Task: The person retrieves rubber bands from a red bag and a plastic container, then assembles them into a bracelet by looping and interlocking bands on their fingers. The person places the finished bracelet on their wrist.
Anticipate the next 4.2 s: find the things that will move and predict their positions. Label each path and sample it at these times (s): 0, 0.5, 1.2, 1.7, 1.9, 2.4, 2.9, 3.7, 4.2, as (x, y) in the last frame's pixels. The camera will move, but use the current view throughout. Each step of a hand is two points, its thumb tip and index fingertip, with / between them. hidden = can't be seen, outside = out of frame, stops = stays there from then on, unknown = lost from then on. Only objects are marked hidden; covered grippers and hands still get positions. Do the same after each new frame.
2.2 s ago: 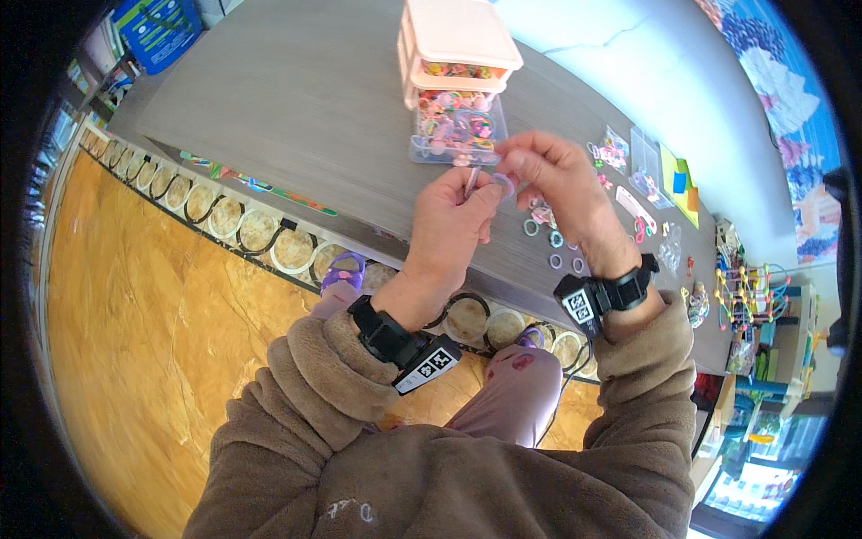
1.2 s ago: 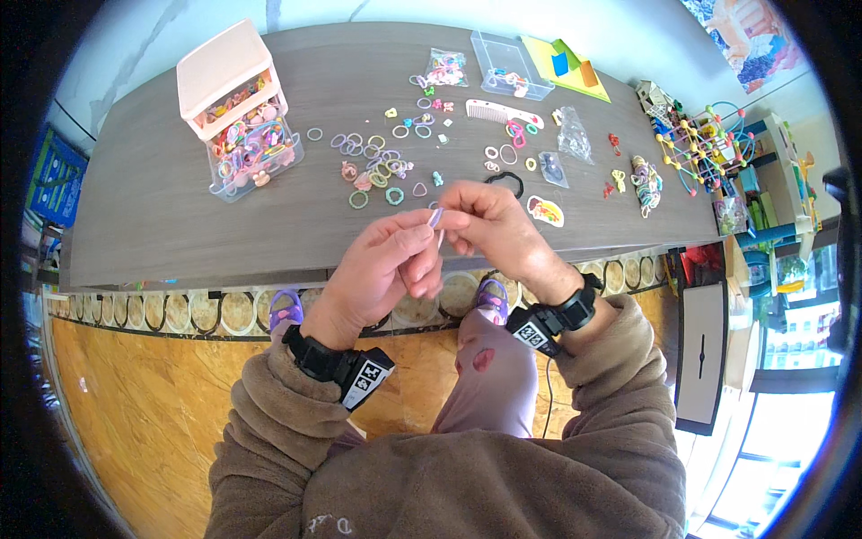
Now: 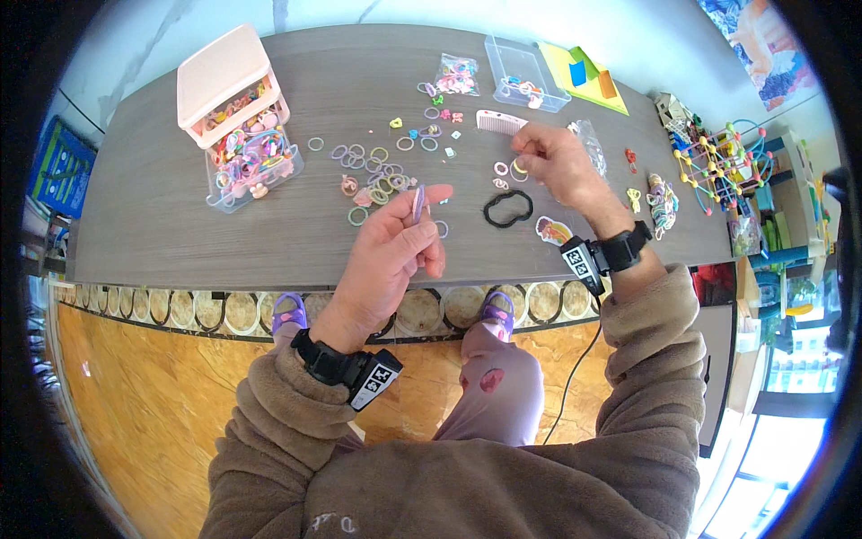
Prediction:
bunch of lavender hair ties: (419, 203) (400, 193) (395, 186) (402, 189) (400, 189) (400, 190) (408, 193) (405, 188) (410, 193)
small pale pink hair tie: (501, 168) (501, 160) (537, 109) (557, 82) (549, 80) hidden hidden hidden hidden
green hair tie: (545, 143) (545, 143) (545, 143) (545, 143) (545, 143) (545, 143) (544, 143) (508, 57) (508, 57)
left hand: (432, 223)/(449, 195) (415, 213)/(431, 183) (409, 207)/(425, 181) (414, 208)/(430, 186) (415, 210)/(430, 186) (414, 214)/(430, 190) (421, 213)/(435, 193) (417, 207)/(433, 188) (423, 213)/(439, 193)
right hand: (521, 159)/(521, 153) (509, 154)/(512, 151) (555, 75)/(558, 75) (569, 74)/(556, 77) (555, 62)/(547, 74) (566, 85)/(565, 91) (551, 149)/(553, 144) (555, 125)/(550, 119) (537, 151)/(535, 143)

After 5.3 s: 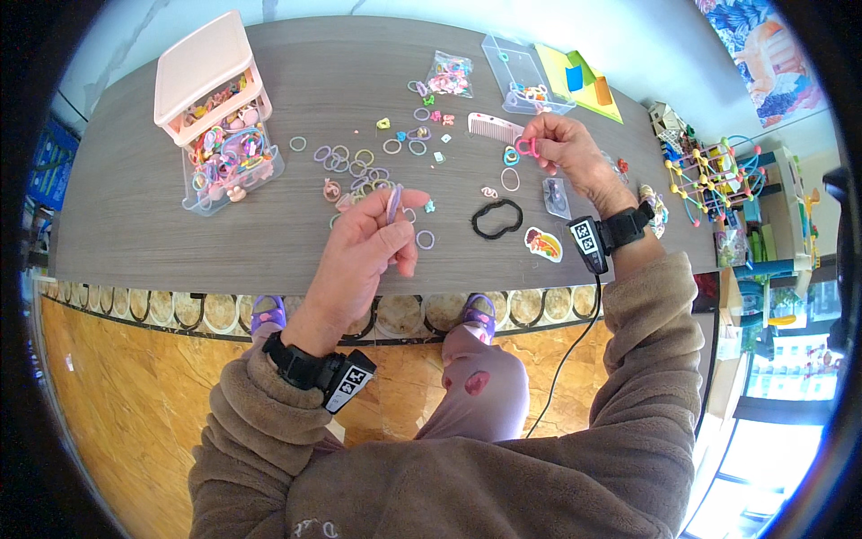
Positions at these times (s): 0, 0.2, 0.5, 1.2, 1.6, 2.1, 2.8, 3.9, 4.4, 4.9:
bunch of lavender hair ties: (395, 202) (394, 202) (390, 203) (392, 203) (392, 200) (397, 202) (387, 197) (403, 221) (425, 245) (440, 259)
hot pink hair ties: (527, 147) (531, 150) (513, 153) (514, 145) (501, 140) (497, 157) (459, 227) (468, 275) (463, 276) (476, 291)
blue hair tie: (510, 158) (510, 158) (510, 158) (510, 158) (506, 160) (500, 162) (487, 221) (491, 256) (471, 269) (451, 283)
cream hair tie: hidden hidden hidden hidden hidden (494, 155) (414, 213) (487, 242) (444, 251) (449, 266)
left hand: (406, 224)/(424, 202) (407, 223)/(423, 200) (404, 221)/(422, 201) (405, 223)/(424, 203) (405, 222)/(423, 201) (413, 214)/(428, 213) (404, 200)/(413, 218) (421, 234)/(429, 239) (447, 265)/(454, 258) (445, 270)/(454, 278)
right hand: (530, 147)/(526, 143) (533, 150)/(530, 148) (517, 154)/(516, 149) (517, 148)/(517, 148) (505, 143)/(507, 139) (501, 164)/(503, 162) (488, 214)/(476, 194) (493, 241)/(489, 234) (457, 255)/(457, 257) (457, 272)/(457, 278)

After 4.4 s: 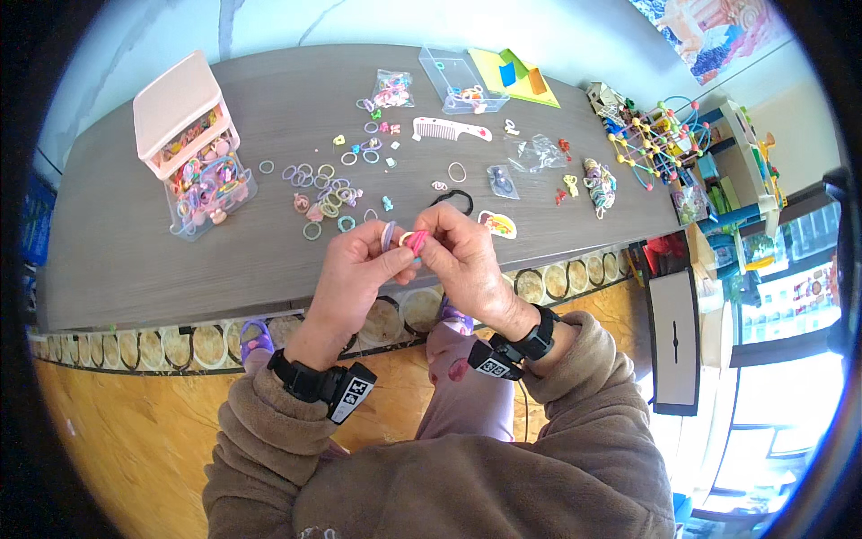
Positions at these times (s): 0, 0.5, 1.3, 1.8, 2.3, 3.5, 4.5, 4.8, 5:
bunch of lavender hair ties: (388, 236) (402, 244) (394, 238) (382, 224) (351, 217) (296, 209) (274, 202) stops
hot pink hair ties: (418, 243) (429, 255) (440, 239) (407, 232) (363, 238) (323, 226) (290, 222) (298, 225) (297, 225)
blue hair tie: (430, 250) (415, 265) (410, 239) (391, 222) (360, 217) (305, 205) (280, 198) (284, 198) (284, 205)
cream hair tie: (405, 239) (411, 249) (398, 237) (385, 222) (355, 215) (299, 206) (276, 200) stops
yellow hair tie: (339, 139) (339, 139) (339, 139) (339, 139) (339, 139) (339, 139) (316, 158) (304, 194) (308, 197)
left hand: (410, 250)/(415, 244) (407, 252)/(417, 259) (399, 251)/(414, 266) (398, 236)/(405, 237) (370, 237)/(370, 238) (329, 220)/(316, 223) (296, 201)/(302, 203) (303, 205)/(306, 197) (302, 209)/(304, 209)
right hand: (417, 240)/(417, 242) (418, 254)/(421, 261) (427, 241)/(427, 241) (410, 243)/(419, 237) (520, 118)/(523, 118) (400, 128)/(398, 126) (320, 164)/(324, 167) (306, 204)/(315, 203) (321, 200)/(331, 204)

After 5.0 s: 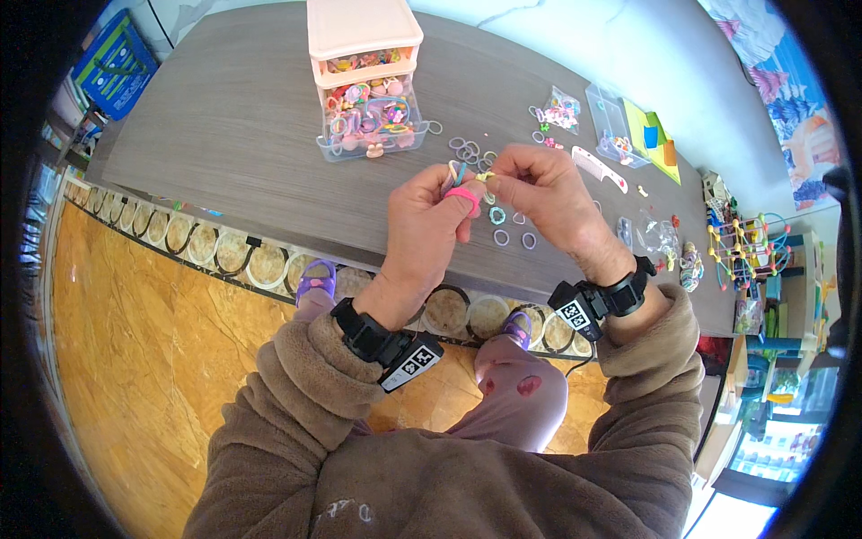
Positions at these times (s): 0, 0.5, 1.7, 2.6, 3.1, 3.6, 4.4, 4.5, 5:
bunch of lavender hair ties: (451, 171) (462, 178) (500, 217) (460, 172) (431, 163) (423, 159) (406, 155) stops
hot pink hair ties: (463, 197) (467, 204) (496, 242) (457, 196) (435, 182) (433, 177) (418, 170) stops
blue hair tie: (461, 172) (474, 183) (509, 220) (468, 173) (438, 162) (430, 157) (415, 153) stops
yellow hair tie: (485, 177) (508, 187) (520, 237) (486, 193) (461, 178) (453, 173) (436, 165) stops
small bag of dark hair ties: (630, 234) (630, 234) (630, 234) (653, 224) (641, 196) (519, 86) (490, 91) (490, 91) (489, 81)
left hand: (476, 184)/(476, 185) (482, 199)/(483, 206) (512, 235)/(512, 240) (467, 184)/(472, 190) (442, 174)/(449, 178) (436, 171)/(439, 177) (425, 166)/(427, 170) stops
right hand: (493, 184)/(499, 192) (522, 189)/(517, 188) (531, 227)/(529, 224) (657, 219)/(648, 214) (646, 194)/(639, 199) (532, 97)/(530, 102) (564, 95)/(553, 82) (552, 97)/(540, 85) (499, 85)/(506, 83)

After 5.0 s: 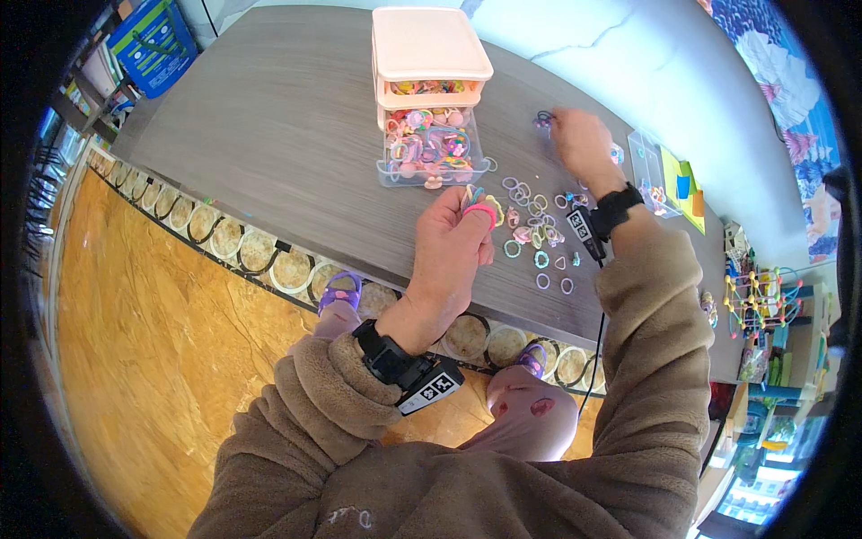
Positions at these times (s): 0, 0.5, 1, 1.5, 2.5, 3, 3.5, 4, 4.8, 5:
bunch of lavender hair ties: (467, 195) (444, 198) (412, 194) (416, 194) (423, 195) (428, 194) (413, 195) (407, 195) (465, 192) (487, 192)
hot pink hair ties: (481, 212) (457, 215) (427, 208) (429, 210) (435, 212) (440, 212) (426, 212) (416, 213) (480, 221) (492, 215)
blue hair tie: (477, 194) (453, 196) (422, 192) (424, 191) (430, 194) (436, 193) (421, 193) (415, 195) (473, 194) (495, 193)
cream hair tie: hidden hidden hidden hidden hidden hidden hidden hidden (468, 191) (490, 191)
yellow hair tie: (494, 210) (472, 212) (442, 206) (446, 207) (451, 209) (455, 209) (441, 208) (434, 209) (494, 214) (500, 213)
small bag of dark hair ties: (545, 123) (451, 107) (418, 88) (416, 86) (425, 86) stops
small bag of colorful hair ties: (606, 158) (606, 158) (606, 158) (606, 158) (607, 153) (611, 138) (431, 113) (411, 132) (422, 133) (422, 133)
light pink hair tie: (583, 158) (583, 158) (583, 158) (583, 158) (583, 158) (583, 158) (583, 158) (583, 158) (574, 141) (581, 153)
left hand: (485, 210)/(489, 210) (462, 211)/(466, 214) (433, 205)/(438, 210) (435, 205)/(440, 210) (441, 206)/(442, 213) (443, 206)/(449, 212) (432, 203)/(435, 209) (422, 202)/(428, 209) (485, 214)/(489, 200) (497, 212)/(508, 201)
right hand: (551, 125)/(557, 123) (466, 111)/(466, 125) (437, 88)/(423, 99) (439, 107)/(432, 99) (601, 158)/(602, 132) (615, 140)/(621, 139) (456, 130)/(458, 122) (433, 154)/(419, 138) (572, 150)/(572, 146) (576, 148)/(577, 149)

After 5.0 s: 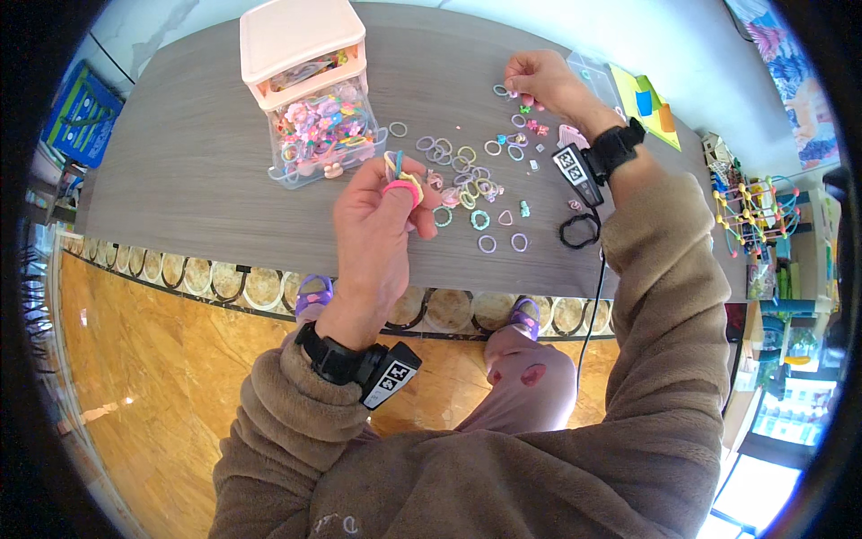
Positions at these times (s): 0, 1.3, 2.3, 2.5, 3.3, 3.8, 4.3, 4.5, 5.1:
bunch of lavender hair ties: (389, 164) (433, 175) (392, 167) (376, 166) (285, 173) (283, 172) (306, 170) (357, 165) (422, 173)
hot pink hair ties: (401, 189) (454, 215) (423, 191) (390, 192) (309, 190) (306, 189) (325, 193) (365, 197) (430, 197)
blue hair tie: (399, 163) (443, 175) (402, 164) (387, 161) (295, 164) (292, 165) (319, 164) (375, 162) (438, 173)
cream hair tie: (392, 163) (436, 172) hidden hidden hidden hidden hidden hidden hidden
yellow hair tie: (411, 183) (458, 207) (424, 184) (392, 185) (308, 183) (306, 183) (325, 186) (367, 189) (433, 189)
light pink hair tie: (512, 89) (470, 215) (420, 181) (386, 183) (293, 182) (289, 184) (317, 185) (364, 186) (435, 186)
small pink hair clip: (532, 125) (532, 125) (512, 101) (428, 108) (349, 65) hidden hidden hidden hidden
left hand: (407, 183)/(416, 167) (464, 208)/(461, 191) (426, 182)/(422, 178) (396, 182)/(400, 167) (307, 179)/(314, 163) (305, 177)/(311, 168) (324, 175)/(341, 172) (370, 177)/(386, 184) (436, 186)/(447, 186)
right hand: (505, 85)/(506, 85) (479, 243)/(486, 236) (518, 98)/(515, 94) (429, 92)/(426, 89) (352, 67)/(356, 65) (354, 48)/(343, 46) (561, 80)/(555, 81) (555, 126)/(551, 127) (533, 136)/(533, 139)

